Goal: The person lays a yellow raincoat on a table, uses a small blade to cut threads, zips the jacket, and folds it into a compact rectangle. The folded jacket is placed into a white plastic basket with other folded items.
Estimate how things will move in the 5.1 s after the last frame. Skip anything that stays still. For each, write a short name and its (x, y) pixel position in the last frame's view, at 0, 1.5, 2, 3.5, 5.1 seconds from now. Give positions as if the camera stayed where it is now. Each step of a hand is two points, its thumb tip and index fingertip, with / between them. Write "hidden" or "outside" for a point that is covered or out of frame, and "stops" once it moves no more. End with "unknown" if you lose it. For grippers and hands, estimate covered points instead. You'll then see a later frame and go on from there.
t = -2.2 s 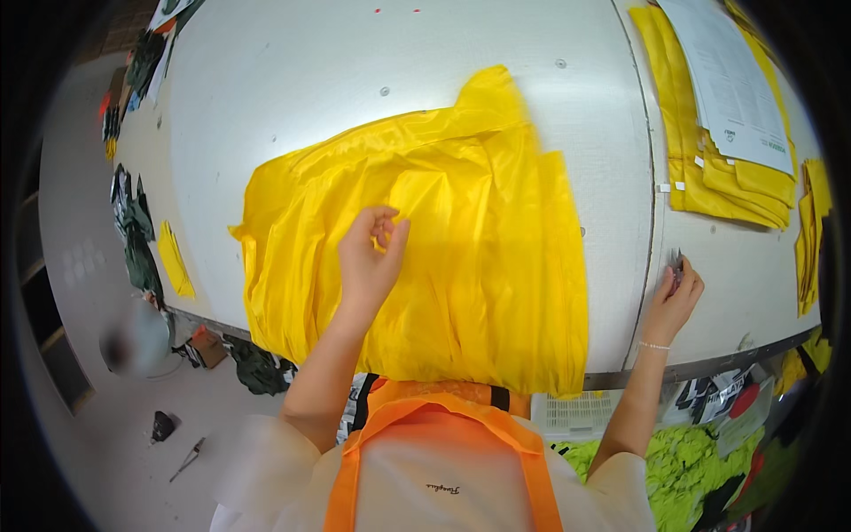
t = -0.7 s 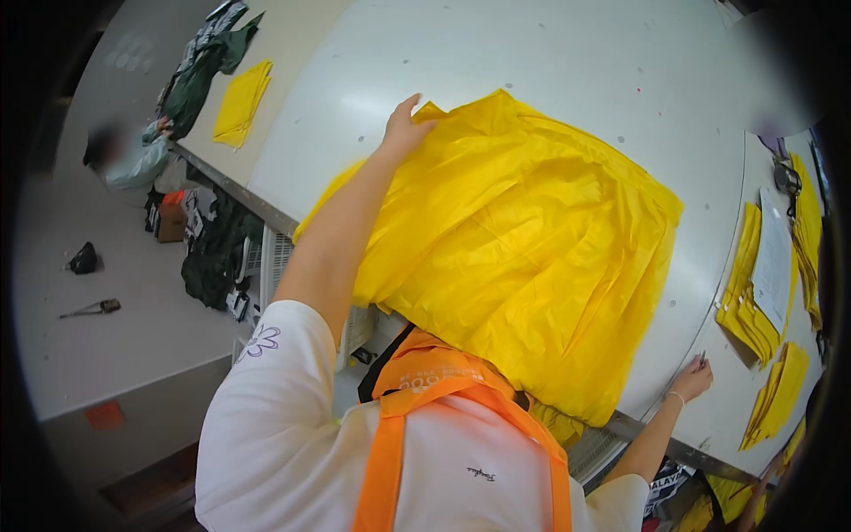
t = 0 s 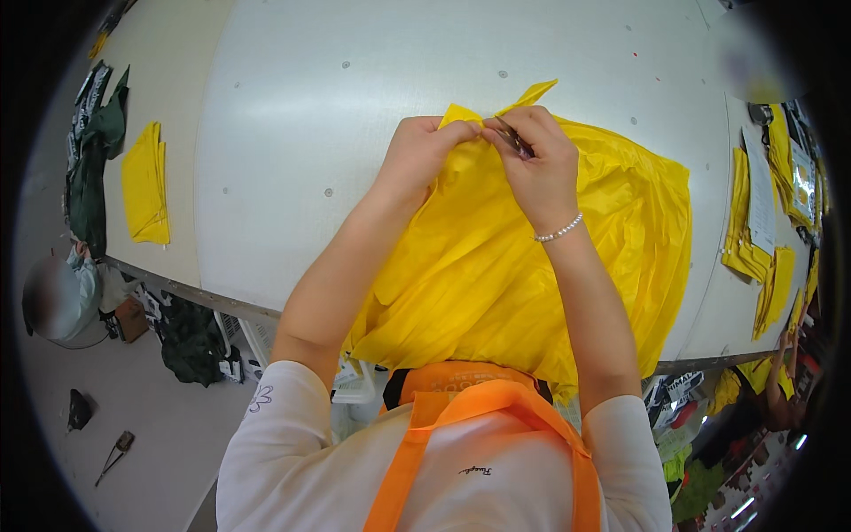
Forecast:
yellow raincoat: (505, 253) (505, 242) (503, 244) (523, 244) (573, 475)
small thread snips: (513, 138) (552, 110) (503, 133) (652, 196) (712, 316)
left hand: (472, 126)/(477, 136) (465, 119)/(474, 127) (468, 117)/(477, 124) (388, 120)/(367, 93) (544, 526)/(546, 520)
right hand: (493, 133)/(499, 124) (528, 113)/(532, 114) (492, 140)/(508, 130) (634, 191)/(643, 185) (652, 510)/(663, 503)

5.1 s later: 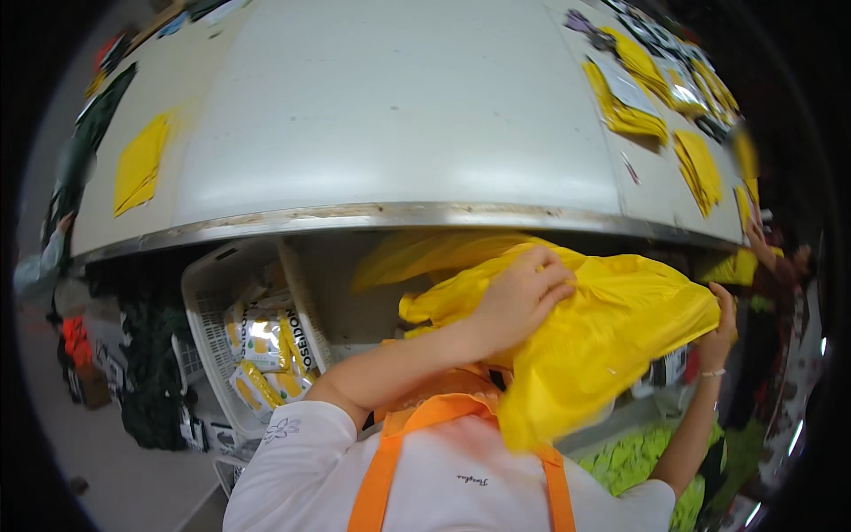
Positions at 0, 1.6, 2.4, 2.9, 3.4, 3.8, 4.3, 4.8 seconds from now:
yellow raincoat: (585, 326) outside (392, 117) (401, 107) (405, 109) (404, 115) (402, 119) (414, 110)

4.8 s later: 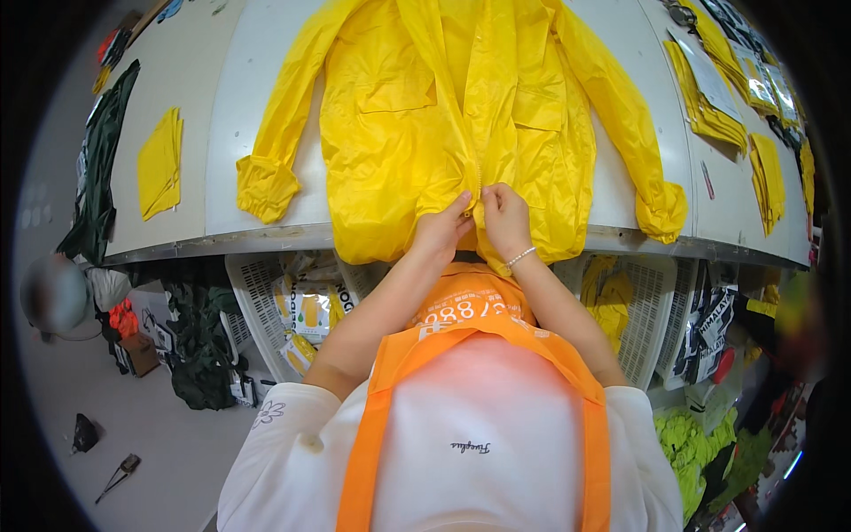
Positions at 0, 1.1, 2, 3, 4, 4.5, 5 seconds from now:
yellow raincoat: (465, 93) (468, 96) (467, 84) (465, 93) (449, 127) (458, 127) (456, 94)
left hand: (466, 194)/(464, 190) (491, 189)/(491, 192) (484, 195)/(486, 194) (485, 218)/(473, 196) (484, 306)/(467, 295) (435, 53)/(431, 39) (437, 36)/(424, 43)
right hand: (486, 188)/(486, 196) (508, 218)/(514, 215) (504, 218)/(498, 218) (493, 213)/(492, 216) (451, 44)/(449, 44) (455, 84)/(457, 84) (460, 18)/(463, 11)

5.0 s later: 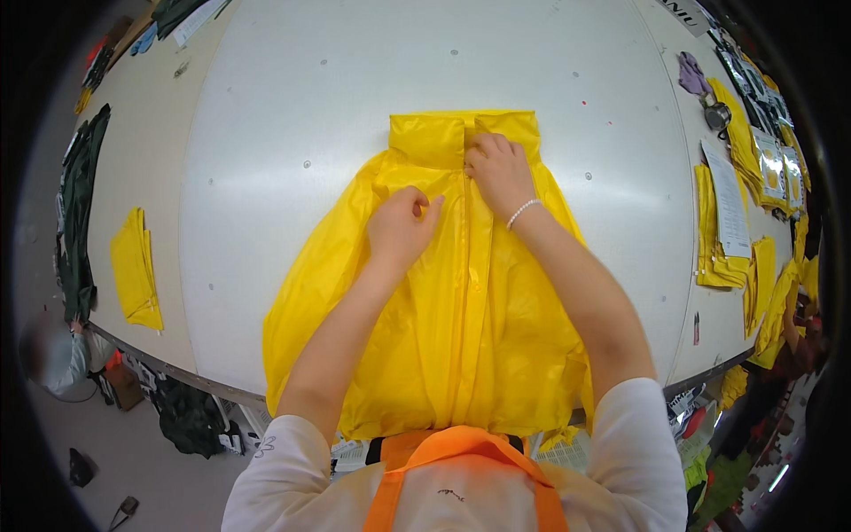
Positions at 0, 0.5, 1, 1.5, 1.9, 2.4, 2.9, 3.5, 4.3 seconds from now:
yellow raincoat: (456, 299) (450, 289) (449, 283) (452, 303) (447, 296) (450, 293) (448, 309) (447, 373) (474, 264)
left hand: (439, 205)/(421, 208) (446, 172)/(439, 185) (447, 172)/(447, 182) (436, 236)/(418, 222) (446, 274)/(435, 290) (441, 274)/(443, 278) (323, 356)/(295, 371) (206, 320)/(192, 314) (370, 311)/(342, 283)
right hand: (470, 169)/(476, 156) (456, 187)/(458, 181) (452, 191)/(453, 187) (454, 277)/(458, 273) (455, 287)/(458, 284) (446, 287)/(453, 285) (584, 358)/(589, 361) (696, 300)/(693, 296) (596, 286)/(619, 265)

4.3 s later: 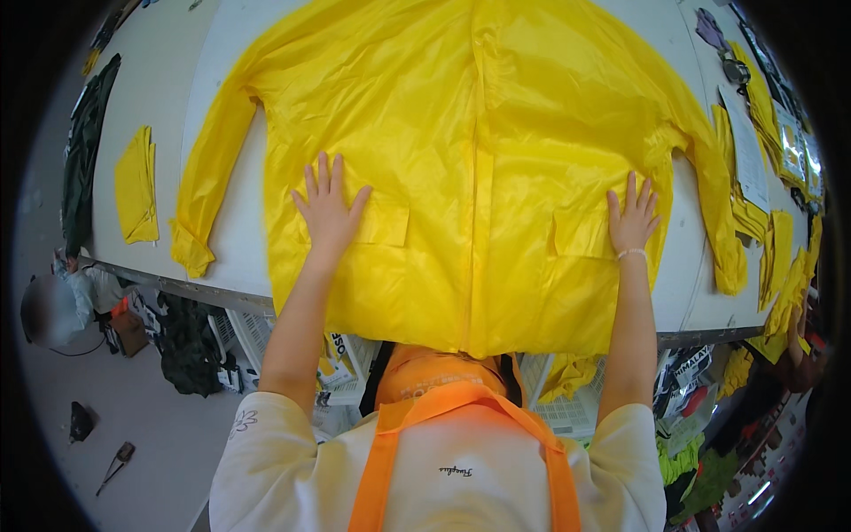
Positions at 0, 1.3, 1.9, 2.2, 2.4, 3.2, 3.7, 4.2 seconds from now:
yellow raincoat: (479, 146) (476, 152) (472, 153) (475, 164) (483, 153) (488, 152) (487, 144) (500, 145)
left hand: (366, 190)/(339, 159) (458, 228)/(449, 236) (468, 260)/(469, 263) (413, 302)/(393, 269) (417, 260)/(392, 224) (477, 278)/(469, 294) (482, 282)/(470, 275) (458, 280)/(448, 241)
right hand: (610, 196)/(634, 178) (485, 251)/(493, 250) (473, 271)/(478, 269) (544, 289)/(569, 263) (561, 253)/(593, 231) (475, 294)/(479, 292) (480, 296)/(481, 289) (727, 252)/(724, 253)

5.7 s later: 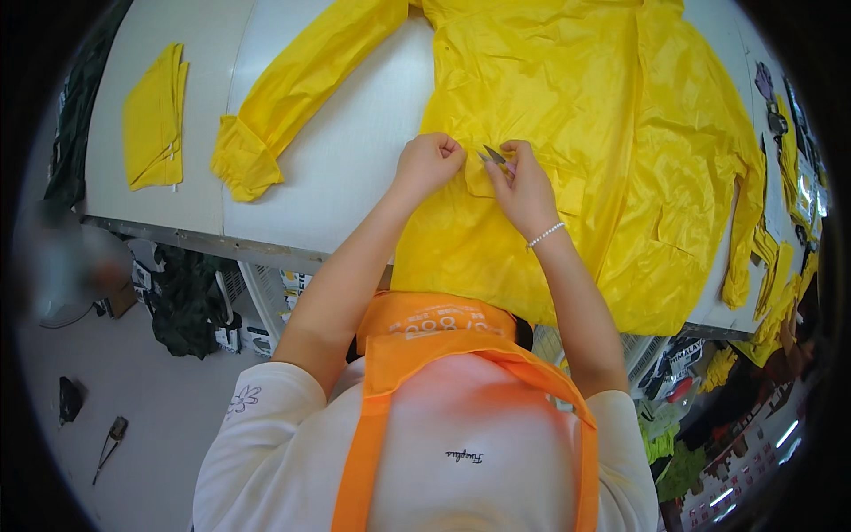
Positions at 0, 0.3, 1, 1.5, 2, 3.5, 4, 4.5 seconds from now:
yellow raincoat: (592, 140) (583, 145) (580, 136) (597, 137) (608, 147) (600, 160) stops
small thread snips: (500, 160) (478, 152) (514, 151) (572, 128) (625, 139) (607, 193) (611, 195) (616, 201)
left hand: (459, 153)/(453, 158) (459, 157)/(457, 162) (408, 239)/(395, 245) (475, 150)/(462, 129) (473, 129)/(461, 124) (560, 178)/(567, 164) (562, 181)/(567, 175) (570, 187)/(572, 182)
right hand: (489, 167)/(503, 154) (484, 174)/(496, 165) (512, 175)/(522, 160) (564, 139)/(577, 134) (603, 138)/(604, 146) (573, 187)/(573, 193) (574, 189)/(575, 192) (584, 194)/(587, 192)

